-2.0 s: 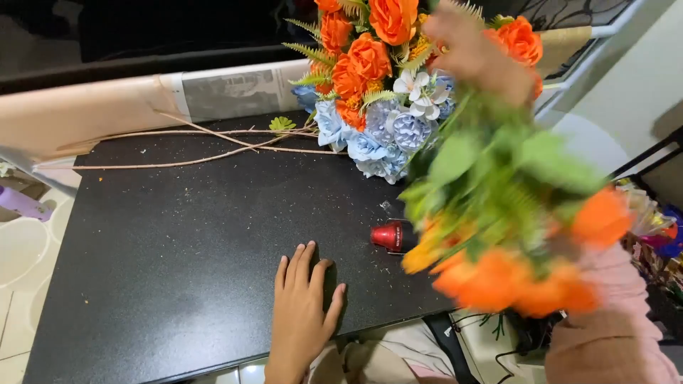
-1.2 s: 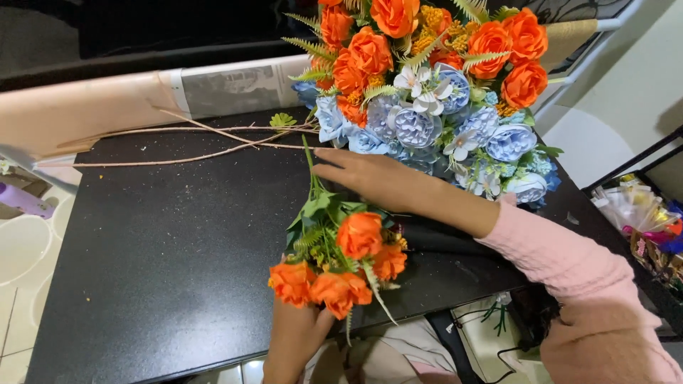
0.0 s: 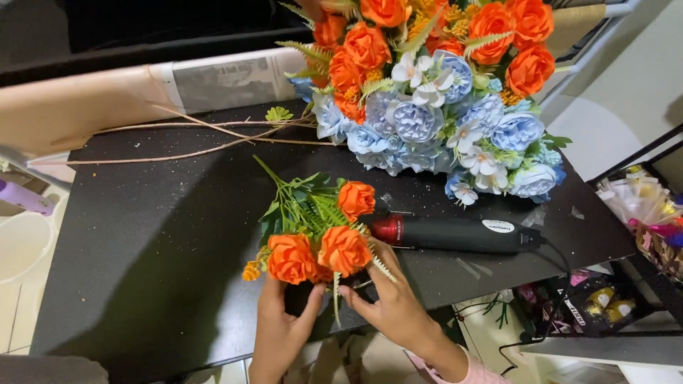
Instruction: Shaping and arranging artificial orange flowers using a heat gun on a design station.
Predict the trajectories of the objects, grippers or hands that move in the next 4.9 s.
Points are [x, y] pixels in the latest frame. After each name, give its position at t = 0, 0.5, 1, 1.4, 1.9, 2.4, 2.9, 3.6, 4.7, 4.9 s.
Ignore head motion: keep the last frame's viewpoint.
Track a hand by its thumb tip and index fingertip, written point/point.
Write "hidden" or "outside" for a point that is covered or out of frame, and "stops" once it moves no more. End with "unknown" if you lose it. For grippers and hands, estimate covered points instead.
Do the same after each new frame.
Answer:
orange artificial rose bunch: [314, 226] [322, 221] [323, 220] [321, 222] [321, 223] [321, 222] [311, 220] [302, 210] stops
left hand: [318, 287]/[297, 258] [336, 291]/[316, 263] [345, 300]/[311, 259] [331, 292]/[307, 262] [332, 295]/[309, 270] [331, 295]/[307, 265] [339, 285]/[306, 250] [310, 260]/[289, 233] [325, 260]/[284, 210] [306, 247]/[281, 211]
right hand: [342, 287]/[351, 246] [344, 286]/[354, 238] [350, 281]/[364, 238] [358, 278]/[367, 250] [357, 277]/[367, 253] [357, 277]/[365, 256] [356, 282]/[360, 259] [337, 250]/[343, 201] [324, 254]/[311, 221] [324, 246]/[313, 218]

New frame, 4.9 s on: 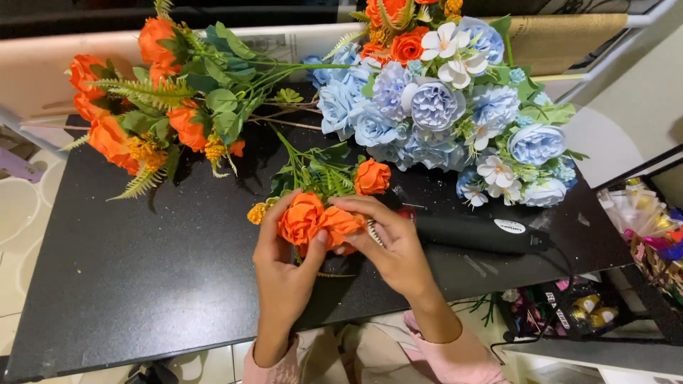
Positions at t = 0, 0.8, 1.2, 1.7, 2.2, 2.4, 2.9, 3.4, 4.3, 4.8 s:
orange artificial rose bunch: [320, 197] [317, 200] [328, 201] [334, 197] [338, 197] [339, 197] [339, 196] [334, 195] [333, 189] [335, 180]
left hand: [325, 233]/[300, 195] [319, 238]/[302, 202] [316, 229]/[315, 198] [315, 223]/[321, 197] [330, 229]/[322, 196] [321, 230]/[322, 196] [325, 231]/[319, 196] [325, 232]/[312, 192] [321, 250]/[311, 217] [320, 231]/[319, 205]
right hand: [345, 233]/[333, 203] [358, 221]/[338, 209] [388, 244]/[393, 200] [336, 229]/[329, 194] [348, 221]/[337, 190] [353, 215]/[340, 189] [352, 213]/[340, 188] [364, 244]/[362, 206] [333, 255]/[330, 224] [333, 239]/[331, 206]

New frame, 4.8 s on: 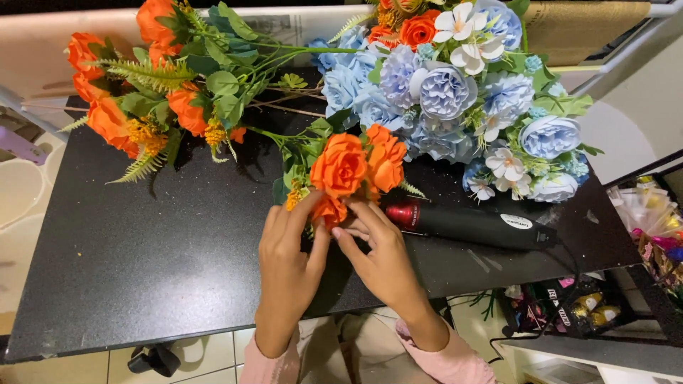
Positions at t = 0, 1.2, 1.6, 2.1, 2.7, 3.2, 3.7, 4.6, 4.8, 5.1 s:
left hand: [322, 222]/[322, 195] [311, 224]/[319, 182] [316, 224]/[319, 181] [316, 211]/[323, 180] [326, 227]/[322, 195] [330, 350]/[324, 350] unknown
right hand: [336, 230]/[334, 196] [339, 218]/[336, 182] [342, 216]/[340, 183] [350, 211]/[341, 183] [349, 205]/[344, 185] [348, 204]/[342, 186] [347, 206]/[342, 186] [336, 215]/[336, 190] [341, 212]/[336, 187] [366, 221]/[358, 203]

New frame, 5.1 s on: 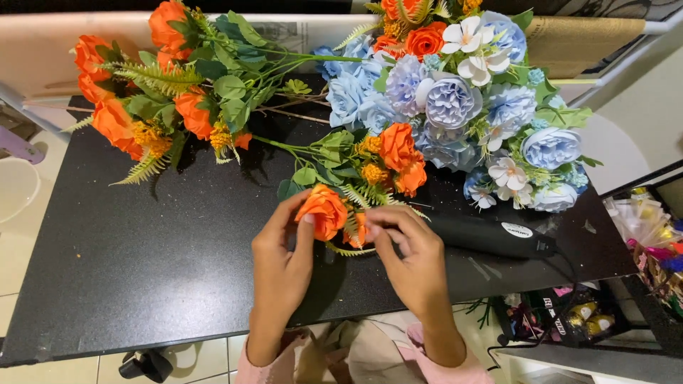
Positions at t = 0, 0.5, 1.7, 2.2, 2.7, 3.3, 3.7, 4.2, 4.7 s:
orange artificial rose bunch: [350, 176] [346, 183] [346, 175] [342, 172] [347, 173] [340, 185] [341, 193] [339, 196] [329, 218]
left hand: [310, 215]/[314, 192] [288, 209]/[297, 190] [319, 222]/[296, 190] [308, 218]/[293, 183] [317, 220]/[288, 187] [281, 179]/[296, 167] [291, 194]/[324, 177] [306, 200]/[324, 176] [289, 227]/[316, 212]
right hand: [371, 230]/[363, 211] [343, 258]/[342, 216] [350, 212]/[345, 189] [333, 222]/[346, 177] [354, 204]/[363, 171] [352, 225]/[361, 182] [354, 235]/[355, 195] [353, 244]/[344, 208] [345, 281]/[335, 247]

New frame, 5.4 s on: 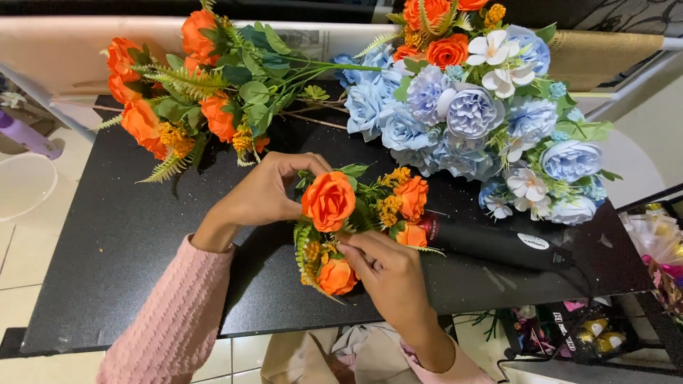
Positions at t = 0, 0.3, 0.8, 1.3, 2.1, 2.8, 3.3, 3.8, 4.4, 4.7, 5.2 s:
black heat gun with red nozzle: [491, 242] [491, 242] [491, 242] [491, 242] [491, 242] [491, 242] [491, 242] [491, 242] [511, 242] [542, 257] [547, 271]
left hand: [329, 214]/[336, 196] [338, 216]/[355, 189] [353, 211]/[363, 198] [355, 217]/[366, 201] [353, 220]/[365, 197] [353, 217]/[366, 193] [351, 210]/[361, 193] stops
right hand: [342, 250]/[341, 243] [348, 259]/[338, 241] [389, 217]/[390, 199] [367, 222]/[364, 200] [367, 222]/[354, 211] [371, 226]/[364, 216] [519, 263]/[521, 244] [564, 276]/[579, 270] [524, 272]/[555, 238] [620, 273]/[656, 277] [646, 309]/[634, 263]

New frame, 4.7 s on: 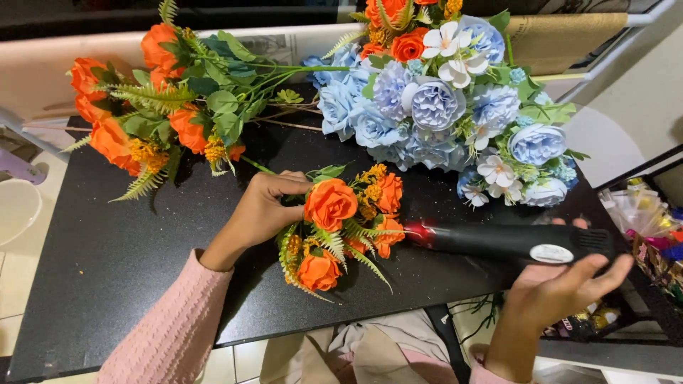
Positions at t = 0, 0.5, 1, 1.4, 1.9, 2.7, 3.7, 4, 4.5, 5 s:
black heat gun with red nozzle: [507, 241] [509, 254] [520, 251] [536, 301] [470, 316] [470, 309] [464, 291] [476, 280] [475, 298] [448, 303]
right hand: [593, 249]/[632, 250] [621, 283]/[608, 239] [606, 301]/[632, 257] [652, 362]/[654, 294] [601, 367]/[626, 319] [590, 368]/[618, 311] [591, 341]/[608, 289] [603, 331]/[613, 280] [637, 357]/[644, 291] [602, 357]/[617, 291]

